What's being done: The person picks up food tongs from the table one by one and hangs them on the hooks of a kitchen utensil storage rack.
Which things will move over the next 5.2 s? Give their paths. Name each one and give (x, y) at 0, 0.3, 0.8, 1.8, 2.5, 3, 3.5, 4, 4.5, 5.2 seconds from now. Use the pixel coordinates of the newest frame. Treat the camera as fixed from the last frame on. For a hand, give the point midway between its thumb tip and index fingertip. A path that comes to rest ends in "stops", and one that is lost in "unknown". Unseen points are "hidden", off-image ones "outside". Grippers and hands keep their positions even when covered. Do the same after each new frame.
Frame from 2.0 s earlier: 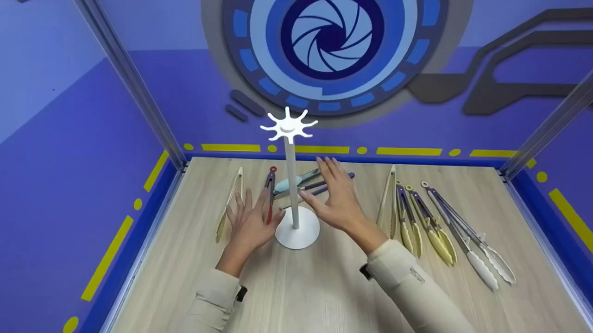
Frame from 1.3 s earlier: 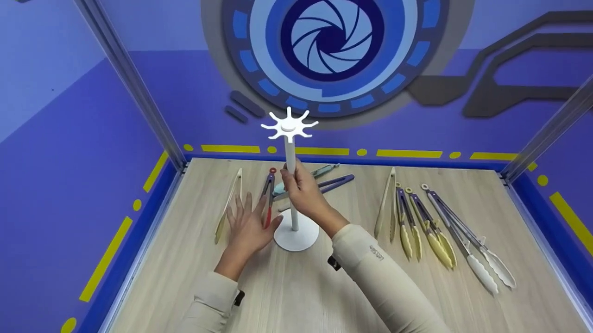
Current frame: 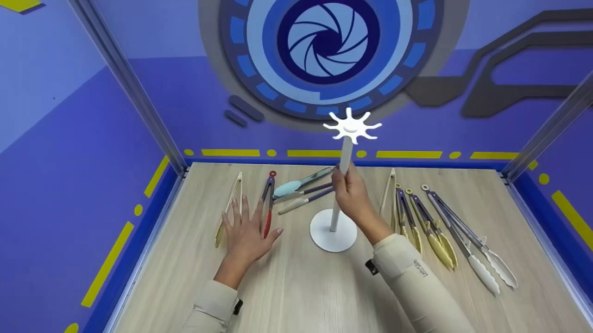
white utensil rack with star-shaped hooks: (341, 183) (362, 183) stops
right hand: (337, 175) (357, 174) (358, 172) (358, 173) (389, 148) (375, 133) stops

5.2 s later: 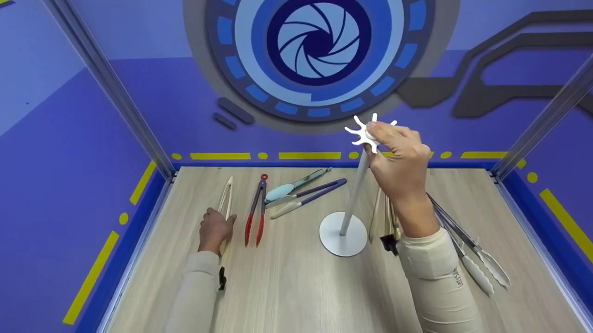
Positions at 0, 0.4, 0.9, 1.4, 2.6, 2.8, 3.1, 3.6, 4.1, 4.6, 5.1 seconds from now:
cream tongs with olive tips: (223, 207) (224, 207) (219, 205) (231, 175) (262, 165) (263, 167) (268, 167) (295, 154) (315, 148) (325, 148) (331, 151)
left hand: (228, 218) (227, 219) (223, 217) (243, 191) (276, 186) (276, 189) (281, 187) (306, 177) (323, 172) (329, 171) (336, 172)

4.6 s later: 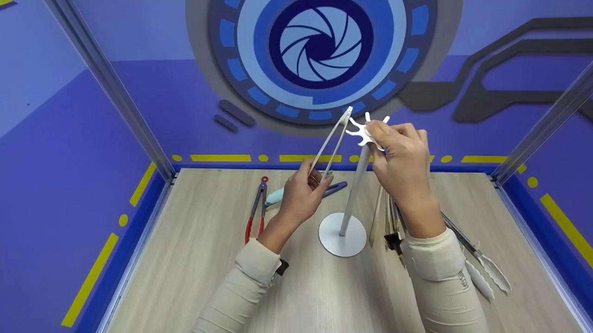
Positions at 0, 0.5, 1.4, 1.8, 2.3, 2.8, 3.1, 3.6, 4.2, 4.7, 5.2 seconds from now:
cream tongs with olive tips: (327, 153) (333, 155) (342, 158) (341, 157) (343, 159) (343, 162) stops
left hand: (331, 175) (337, 176) (351, 179) (349, 178) (352, 178) (350, 183) (345, 183) (319, 192) (268, 211) (267, 220) (264, 220)

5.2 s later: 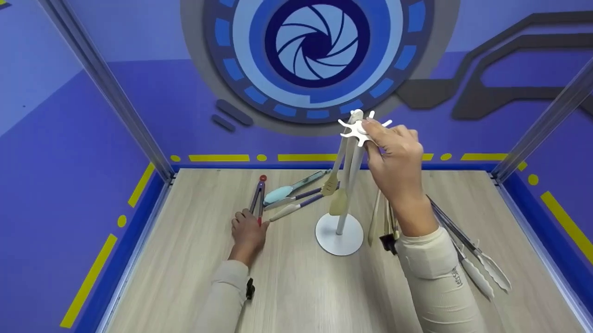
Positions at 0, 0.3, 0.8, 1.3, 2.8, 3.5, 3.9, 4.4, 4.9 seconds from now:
red-tipped metal tongs: (257, 206) (257, 205) (256, 206) (255, 205) (258, 177) (268, 174) (284, 171) (303, 165) (311, 162)
left hand: (262, 220) (259, 221) (258, 222) (257, 221) (266, 197) (271, 196) (286, 191) (302, 184) (310, 183)

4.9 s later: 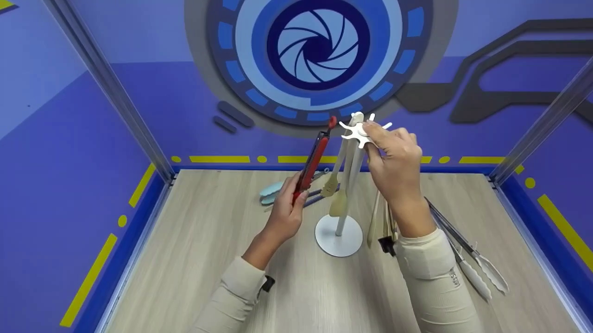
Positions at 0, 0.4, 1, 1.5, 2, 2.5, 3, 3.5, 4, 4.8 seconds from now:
red-tipped metal tongs: (312, 163) (318, 164) (324, 168) (332, 168) (328, 169) (330, 168) (330, 166) (329, 166) (331, 166) (340, 163)
left hand: (310, 184) (314, 185) (321, 189) (333, 188) (328, 187) (329, 187) (334, 190) (332, 190) (330, 196) (309, 200)

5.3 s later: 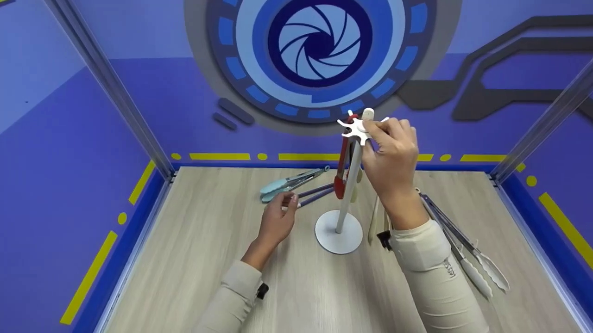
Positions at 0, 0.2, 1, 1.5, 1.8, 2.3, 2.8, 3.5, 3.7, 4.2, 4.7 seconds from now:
light blue-tipped metal tongs: (292, 182) (292, 182) (295, 181) (295, 183) (297, 186) (296, 187) (296, 186) (292, 182) (290, 177) (281, 166) (273, 177)
left hand: (299, 199) (295, 198) (298, 183) (296, 188) (297, 189) (296, 192) (295, 192) (292, 187) (290, 184) (286, 177) (282, 188)

